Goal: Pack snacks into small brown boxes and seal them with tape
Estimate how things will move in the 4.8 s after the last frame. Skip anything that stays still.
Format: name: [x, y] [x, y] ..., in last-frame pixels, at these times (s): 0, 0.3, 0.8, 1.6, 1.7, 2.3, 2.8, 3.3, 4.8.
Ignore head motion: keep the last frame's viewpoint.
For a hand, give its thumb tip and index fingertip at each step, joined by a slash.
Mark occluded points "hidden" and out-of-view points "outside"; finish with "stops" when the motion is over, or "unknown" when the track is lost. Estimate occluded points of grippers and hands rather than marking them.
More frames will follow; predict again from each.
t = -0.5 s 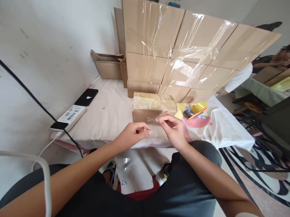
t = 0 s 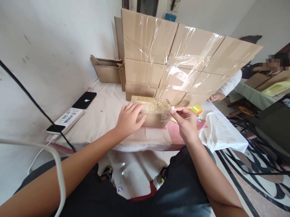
strip of clear tape: [161, 112] [163, 106] [156, 98] [154, 97] [154, 99] [155, 107] [156, 105] [155, 105] [161, 102]
left hand: [144, 116]/[146, 108] [148, 113]/[155, 99] [150, 113]/[156, 96] [149, 115]/[156, 97] [149, 115]/[156, 98] [154, 112]/[149, 90] [154, 98]/[149, 89] [154, 100]/[151, 91] [153, 103]/[154, 99]
right hand: [171, 111]/[173, 113] [170, 101]/[173, 102] [155, 101]/[159, 95] [153, 103]/[157, 97] [154, 103]/[158, 98] [160, 105]/[166, 98] [159, 109]/[160, 103] [155, 116]/[156, 100] [170, 103]/[168, 99]

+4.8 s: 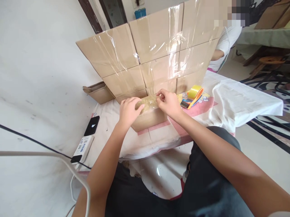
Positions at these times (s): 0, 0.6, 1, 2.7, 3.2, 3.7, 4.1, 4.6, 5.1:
small taped brown box: [149, 113] [150, 113] [147, 116] [141, 117] stops
left hand: [143, 105]/[143, 101] [148, 120]/[151, 111] [148, 123]/[153, 116] unknown
right hand: [158, 99]/[155, 95] [154, 103]/[148, 97] [161, 89]/[160, 89] [211, 99]/[212, 98] [210, 99]/[211, 97] [210, 81]/[205, 80] [174, 103]/[171, 104] [173, 103]/[171, 102] [178, 90]/[175, 94]

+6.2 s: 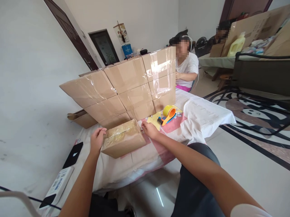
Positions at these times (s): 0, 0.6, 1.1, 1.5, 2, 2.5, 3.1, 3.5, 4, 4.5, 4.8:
small white sticker: hidden hidden hidden hidden hidden [150, 128] [142, 131] hidden hidden hidden hidden
right hand: [143, 127]/[141, 127] [147, 122]/[147, 125] [166, 105]/[165, 108] [183, 113]/[181, 111] [178, 112]/[177, 112] [151, 126]/[152, 128] [140, 132]/[142, 130] [143, 134]/[140, 132] [145, 143]/[139, 131] [144, 146]/[140, 131] [142, 146]/[140, 130]

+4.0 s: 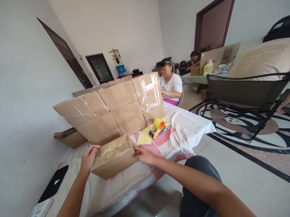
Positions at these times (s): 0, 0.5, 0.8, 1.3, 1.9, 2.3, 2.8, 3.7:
small taped brown box: [114, 157] [114, 157] [114, 157] [114, 157] [113, 157] [116, 145] [184, 114] [166, 105]
left hand: [97, 147]/[99, 148] [97, 147]/[100, 147] [97, 147]/[100, 147] [97, 147]/[99, 147] [100, 147]/[99, 145] [91, 147]/[96, 145] [123, 154]/[122, 155] [119, 152]/[119, 154]
right hand: [136, 158]/[131, 146] [135, 162]/[132, 146] [133, 162]/[132, 145] [132, 158]/[131, 144] [130, 162]/[132, 134] [130, 147]/[137, 123] [183, 121]/[201, 109] [154, 130]/[154, 133]

